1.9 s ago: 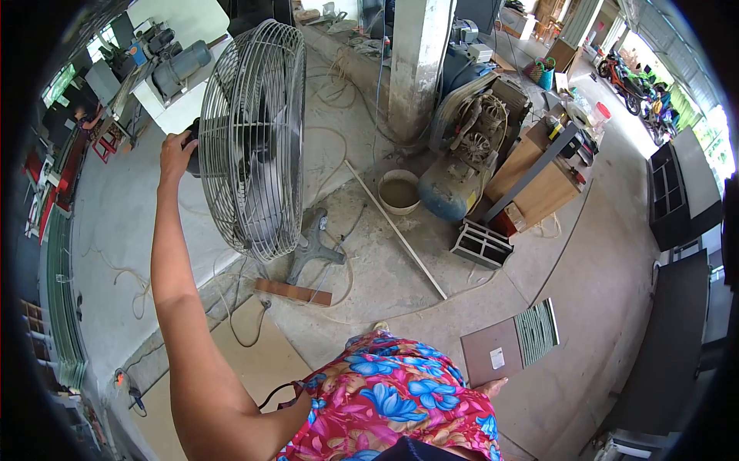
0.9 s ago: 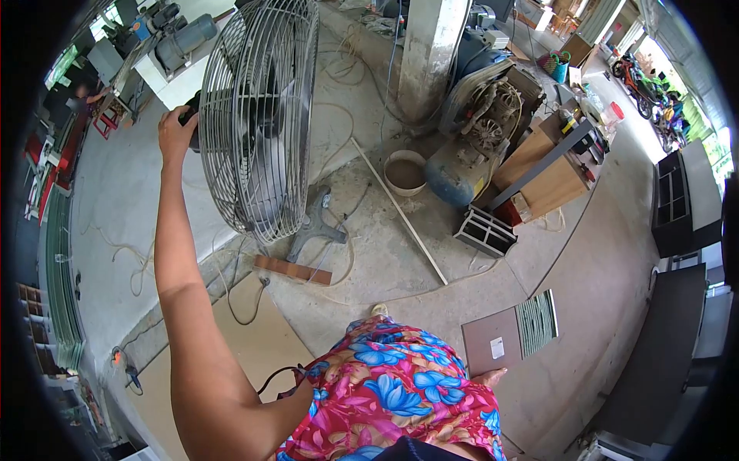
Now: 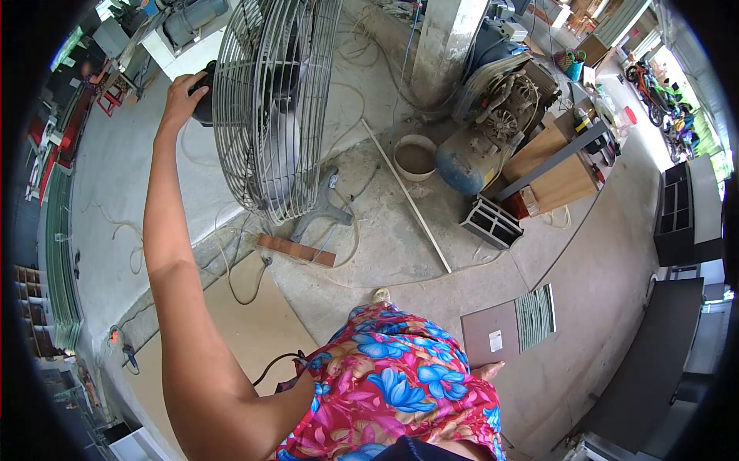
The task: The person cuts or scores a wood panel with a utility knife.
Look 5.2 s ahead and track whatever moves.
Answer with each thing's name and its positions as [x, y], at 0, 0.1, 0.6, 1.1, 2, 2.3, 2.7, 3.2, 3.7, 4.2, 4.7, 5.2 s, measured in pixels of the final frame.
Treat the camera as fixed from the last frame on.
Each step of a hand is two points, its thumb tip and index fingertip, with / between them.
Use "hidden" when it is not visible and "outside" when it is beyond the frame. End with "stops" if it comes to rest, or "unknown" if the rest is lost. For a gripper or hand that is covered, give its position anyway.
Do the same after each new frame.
brown wood panel with green grooved section: [510, 328] [511, 328] [511, 324] [512, 334] [514, 351] [531, 368] [553, 386] [574, 369] [607, 334] [623, 321] [636, 305] [639, 286]
left hand: [204, 87]/[202, 72] [204, 87]/[203, 72] [204, 87]/[202, 73] [206, 86]/[194, 79] [298, 274]/[295, 283] [426, 284]/[416, 276] [484, 309]/[477, 301] [496, 296]/[488, 295] [552, 263]/[546, 257] [560, 276]/[555, 276] [579, 285]/[575, 290] [594, 262]/[586, 270]

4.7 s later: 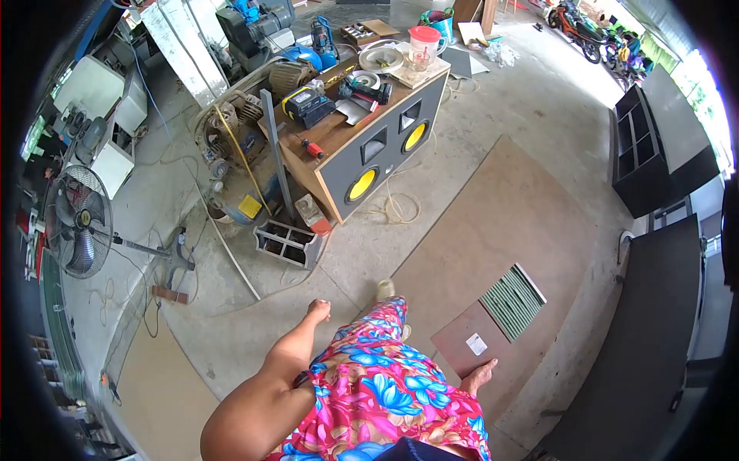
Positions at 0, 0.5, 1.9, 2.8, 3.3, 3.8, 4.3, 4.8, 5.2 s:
brown wood panel with green grooved section: [491, 323] [504, 286] [481, 206] [467, 198] [431, 173] [417, 179] [420, 170] stops
left hand: [328, 304]/[328, 312] [355, 269]/[350, 282] [472, 214]/[470, 217] [466, 208]/[459, 209] [425, 193]/[418, 196] [415, 199]/[407, 202] [423, 187]/[414, 192] [431, 187]/[419, 194] [431, 184]/[421, 189]
right hand: [497, 361]/[485, 358] [520, 316]/[506, 321] [515, 219]/[508, 235] [495, 218]/[491, 232] [473, 188]/[468, 200] [444, 119]/[441, 126] [399, 75]/[399, 76] [379, 65]/[382, 56] [388, 54]/[388, 55]

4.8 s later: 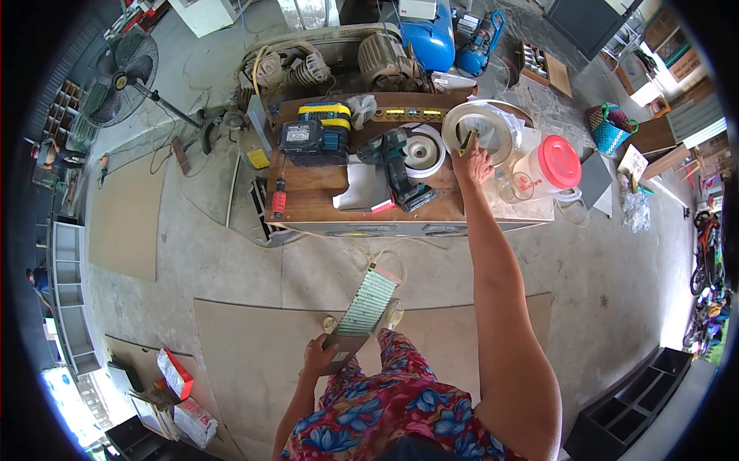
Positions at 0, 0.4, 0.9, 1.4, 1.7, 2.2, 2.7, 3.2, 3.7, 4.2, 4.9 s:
brown wood panel with green grooved section: [360, 319] [361, 319] [359, 330] [373, 364] [392, 399] [389, 440] [367, 423] [371, 400] [377, 385] stops
black and yellow utility knife: [468, 142] [475, 137] [507, 240] [424, 397] [395, 432] outside [342, 450] [362, 428] [374, 424] [383, 434] [376, 397]
left hand: [337, 347]/[328, 337] [339, 346]/[331, 337] [333, 349]/[327, 340] [348, 369]/[346, 360] [371, 400]/[369, 390] [372, 439]/[371, 434] [351, 423]/[350, 417] [361, 399]/[361, 392] [371, 378]/[372, 372] [371, 377]/[375, 372] [358, 391]/[368, 381]
right hand: [455, 151]/[475, 138] [483, 146]/[487, 143] [520, 270]/[515, 257] [419, 411]/[423, 402] [394, 445]/[396, 438] outside [343, 458]/[344, 454] [361, 434]/[363, 432] [374, 429]/[378, 426] [378, 442]/[384, 439] [372, 403]/[375, 402]

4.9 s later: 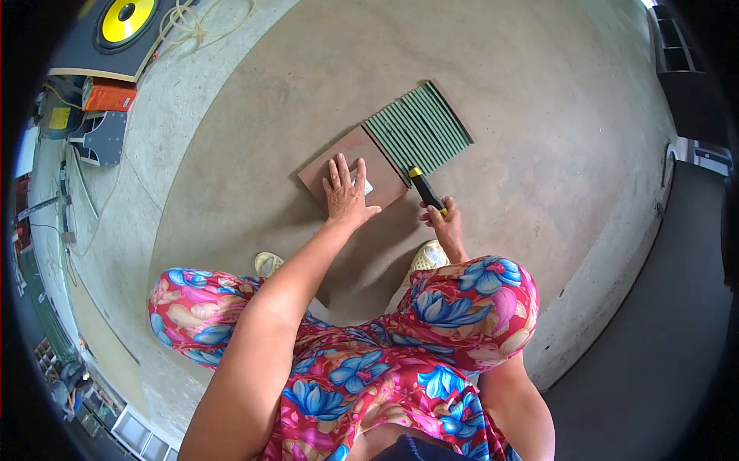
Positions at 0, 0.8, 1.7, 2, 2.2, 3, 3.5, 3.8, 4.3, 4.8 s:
brown wood panel with green grooved section: [387, 152] [387, 152] [387, 152] [387, 152] [387, 152] [389, 148] [388, 122] stops
black and yellow utility knife: [427, 192] [429, 199] [408, 155] [419, 173] [396, 142] [430, 181] [439, 167] [436, 156] [439, 155] [413, 91]
right hand: [431, 207]/[434, 201] [429, 217]/[436, 201] [422, 173]/[421, 155] [431, 189]/[427, 169] [410, 158]/[406, 138] [432, 194]/[437, 177] [439, 186]/[447, 165] [439, 175]/[445, 154] [443, 175]/[448, 153] [424, 106]/[421, 87]

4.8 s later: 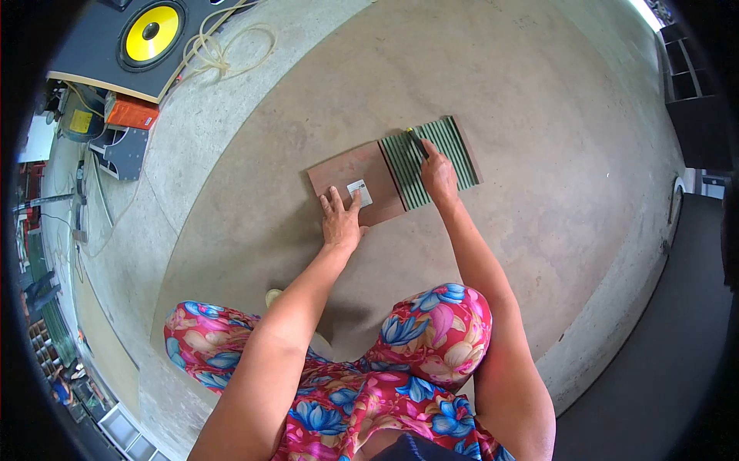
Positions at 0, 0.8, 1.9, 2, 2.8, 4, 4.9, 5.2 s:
black and yellow utility knife: [419, 145] [430, 199] [435, 206] [429, 195] [424, 180] [429, 205] [401, 138] [428, 193]
right hand: [429, 161]/[427, 142] [438, 218]/[440, 196] [442, 225]/[443, 204] [438, 213]/[437, 193] [434, 196]/[432, 176] [435, 222]/[436, 203] [415, 152]/[410, 135] [441, 213]/[437, 190]

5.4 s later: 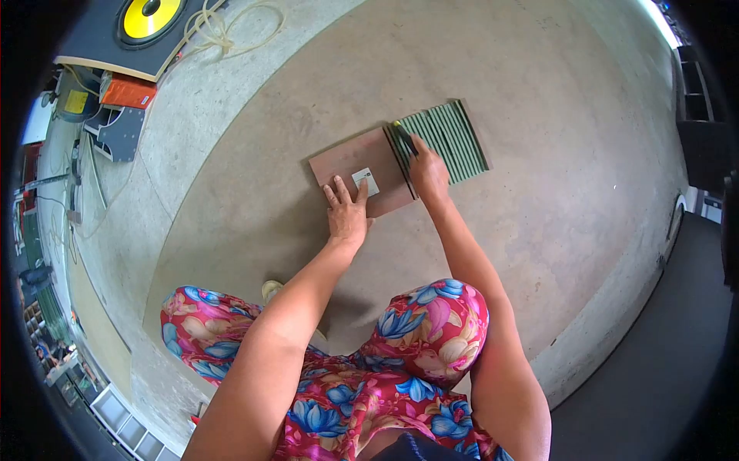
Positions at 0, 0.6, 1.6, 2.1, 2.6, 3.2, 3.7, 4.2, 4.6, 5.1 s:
black and yellow utility knife: [406, 139] [457, 225] [460, 184] [448, 137] [464, 190] [460, 153] [460, 149] [468, 174] [450, 123] [466, 186]
left hand: [369, 221]/[362, 181] [369, 220]/[362, 179] [378, 204]/[365, 165] stops
right hand: [418, 159]/[417, 140] [458, 243]/[463, 224] [465, 205]/[469, 183] [460, 154]/[457, 135] [472, 209]/[473, 187] [469, 173]/[469, 150] [469, 169]/[467, 148] [473, 194]/[477, 172] [464, 141]/[460, 122] [473, 205]/[473, 185]

